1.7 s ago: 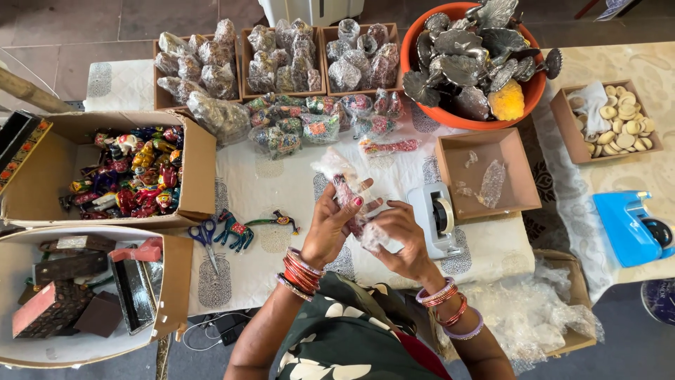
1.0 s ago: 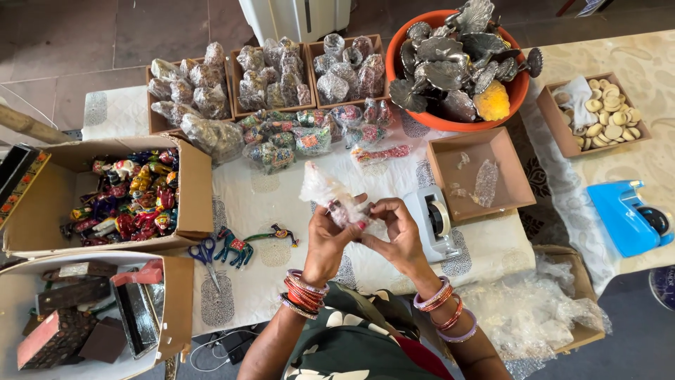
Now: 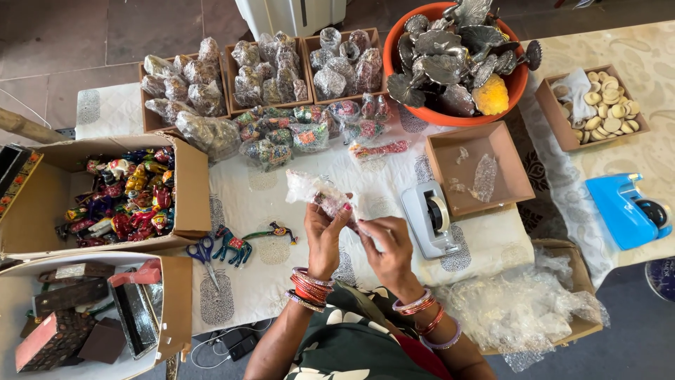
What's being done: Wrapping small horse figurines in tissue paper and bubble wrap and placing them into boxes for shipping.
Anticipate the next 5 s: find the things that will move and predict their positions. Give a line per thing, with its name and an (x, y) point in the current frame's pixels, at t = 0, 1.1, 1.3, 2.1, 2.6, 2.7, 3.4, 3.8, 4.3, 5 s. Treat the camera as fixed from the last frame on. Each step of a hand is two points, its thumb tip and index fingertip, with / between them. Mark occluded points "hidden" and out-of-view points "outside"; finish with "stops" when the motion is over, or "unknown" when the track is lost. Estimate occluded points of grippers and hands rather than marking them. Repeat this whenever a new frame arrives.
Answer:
bubble-wrapped red figurine: (322, 196) (323, 202) (327, 204) (327, 204) (333, 207) (336, 207) (337, 202) (332, 209) (335, 208) (329, 212)
left hand: (346, 208)/(336, 194) (350, 214)/(343, 201) (355, 219)/(347, 206) (357, 220)/(339, 202) (364, 226)/(354, 213) (365, 227)/(352, 204) (358, 223)/(351, 203) (354, 225)/(348, 213) (354, 223)/(345, 208) (345, 224)/(338, 210)
right hand: (359, 231)/(362, 221) (384, 228)/(398, 213) (365, 225)/(379, 206) (371, 229)/(376, 223) (378, 225)/(387, 212) (377, 224)/(379, 217) (367, 234)/(371, 217) (388, 238)/(393, 219) (456, 254)/(450, 236) (457, 255)/(456, 253)

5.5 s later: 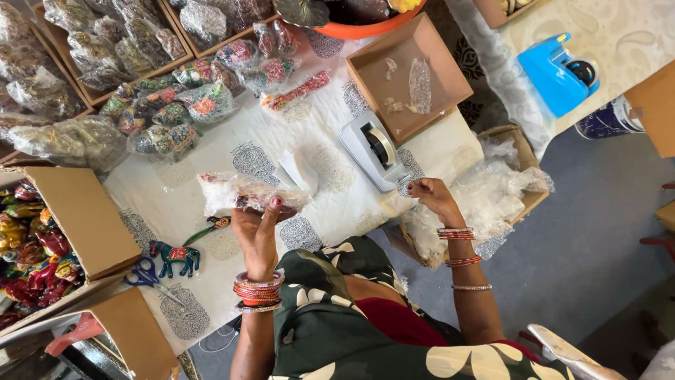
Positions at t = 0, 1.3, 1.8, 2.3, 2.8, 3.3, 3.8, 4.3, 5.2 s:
bubble-wrapped red figurine: (249, 196) (253, 194) (272, 196) (277, 197) (274, 196) (278, 190) (266, 195) (264, 198) (295, 252)
left hand: (277, 201)/(259, 187) (289, 206)/(280, 189) (294, 212)/(287, 187) (300, 211)/(291, 188) (297, 210)/(287, 186) (309, 224)/(294, 206) (295, 220)/(283, 199) (295, 223)/(282, 202) (304, 271)/(303, 235)
right hand: (410, 189)/(408, 187) (414, 189)/(412, 187) (337, 225)/(337, 216) (316, 223)/(317, 212) (311, 225)/(316, 211) (311, 225)/(323, 208) (315, 210)/(305, 182) (318, 207)/(318, 184) (315, 254)/(308, 222)

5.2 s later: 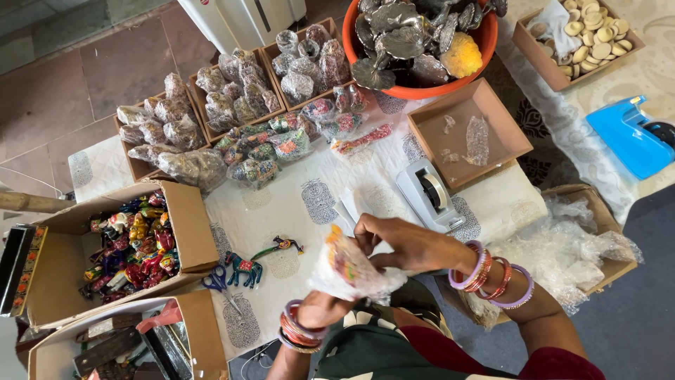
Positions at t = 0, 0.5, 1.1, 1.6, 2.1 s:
bubble-wrapped red figurine: (351, 269) (328, 275) (330, 226) (355, 206) (332, 205)
left hand: (357, 292)/(359, 256) (361, 284)/(348, 244) (351, 251)/(351, 226) (353, 235)/(351, 213) (337, 215)/(304, 184)
right hand: (369, 270)/(365, 241) (384, 225)/(382, 215) (363, 264)/(353, 239) (362, 241)/(350, 234) (355, 226)/(356, 205)

